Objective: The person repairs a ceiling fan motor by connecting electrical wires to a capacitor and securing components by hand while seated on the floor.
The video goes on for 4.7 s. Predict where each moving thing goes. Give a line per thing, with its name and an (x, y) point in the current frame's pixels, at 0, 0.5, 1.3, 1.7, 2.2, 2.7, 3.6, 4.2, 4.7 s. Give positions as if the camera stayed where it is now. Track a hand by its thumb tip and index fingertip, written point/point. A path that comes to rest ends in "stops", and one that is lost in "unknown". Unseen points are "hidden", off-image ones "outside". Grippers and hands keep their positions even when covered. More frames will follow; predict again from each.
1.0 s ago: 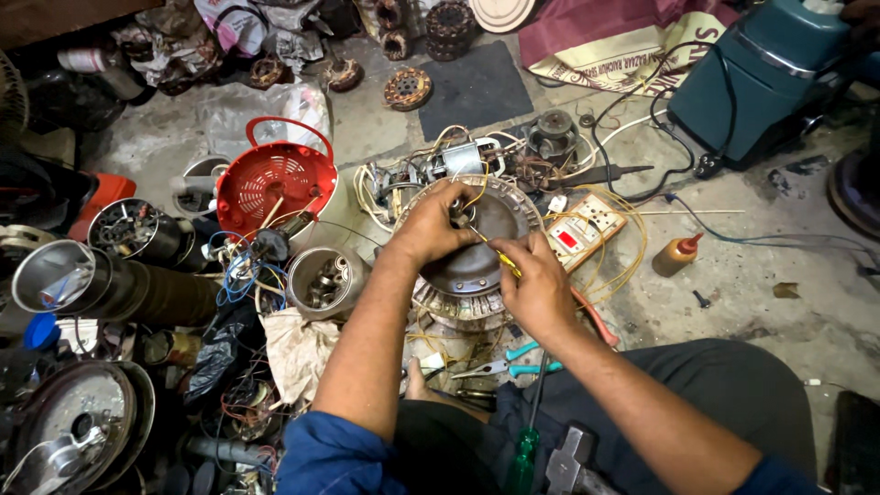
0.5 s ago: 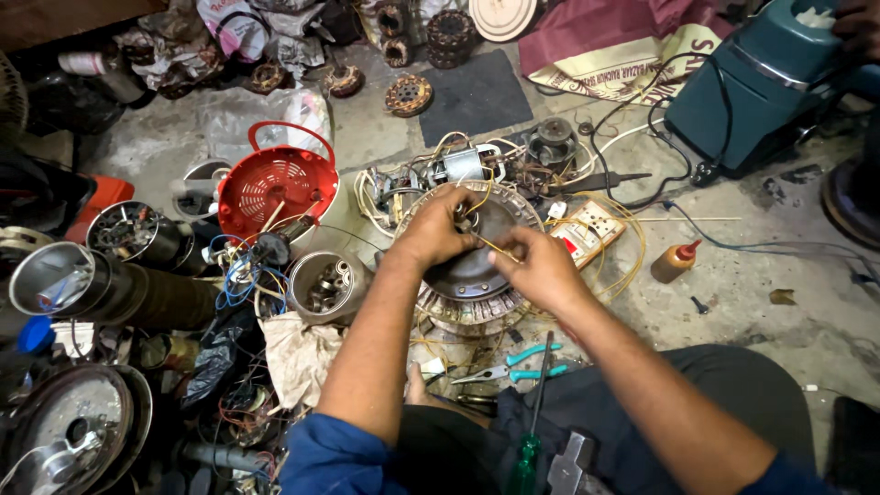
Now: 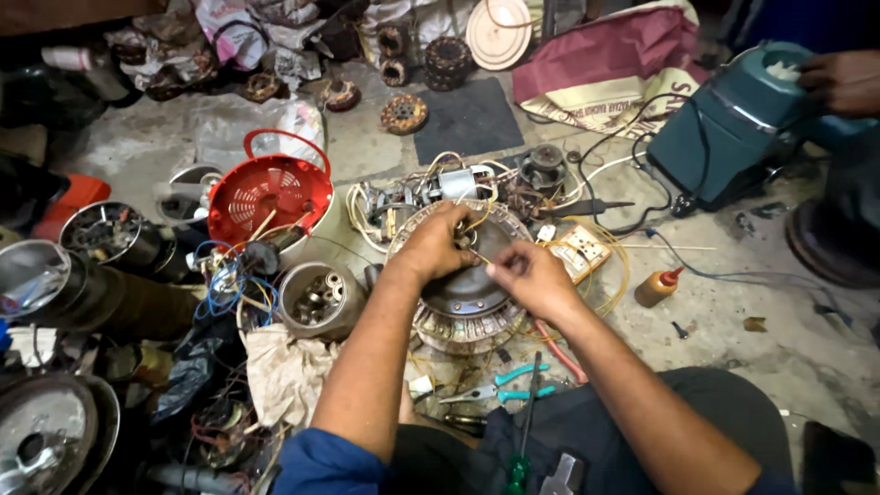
small yellow screwdriver: (495, 267) (493, 263) (493, 262) (496, 266) (496, 264) (500, 272) (507, 212) (512, 215) (527, 220)
left hand: (476, 263)/(476, 219) (478, 261)/(477, 219) (475, 261)/(477, 222) (477, 262)/(477, 223) (477, 262)/(478, 216) (477, 264)/(482, 216) (443, 261)/(431, 219) (442, 258)/(434, 215) (472, 246)/(465, 226)
right hand: (495, 269)/(502, 268) (491, 270)/(498, 268) (495, 263)/(498, 268) (499, 261)/(498, 269) (491, 274)/(501, 265) (501, 260)/(493, 275) (481, 228)/(486, 207) (494, 224)/(493, 222) (507, 221)/(506, 202)

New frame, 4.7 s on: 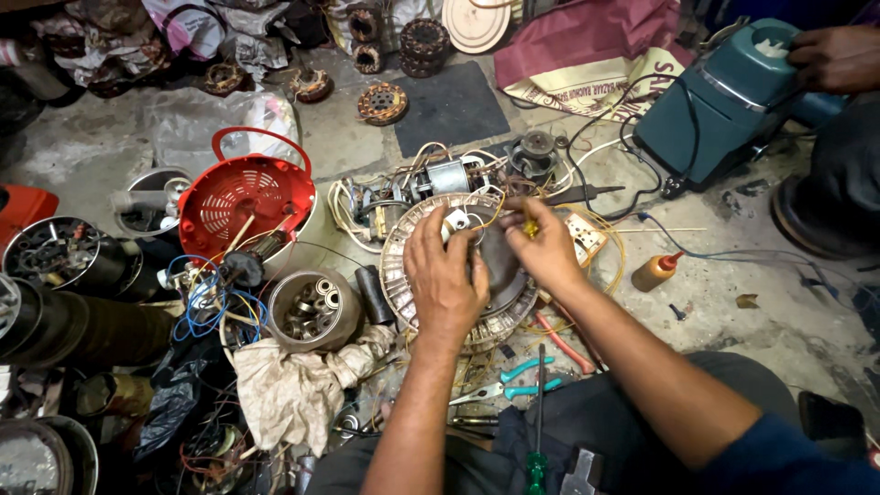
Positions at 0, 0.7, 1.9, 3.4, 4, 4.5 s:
small yellow screwdriver: (528, 224) (501, 215) (524, 209) (502, 227) (495, 244) (495, 241)
left hand: (474, 256)/(467, 235) (483, 238)/(475, 223) (472, 226)/(468, 215) (455, 255)/(442, 219) (452, 255)/(448, 219) (460, 255)/(456, 230)
right hand: (507, 226)/(504, 206) (489, 219)/(496, 215) (493, 218)/(488, 220) (474, 234)/(475, 227) (473, 259)/(474, 248) (472, 257)/(474, 250)

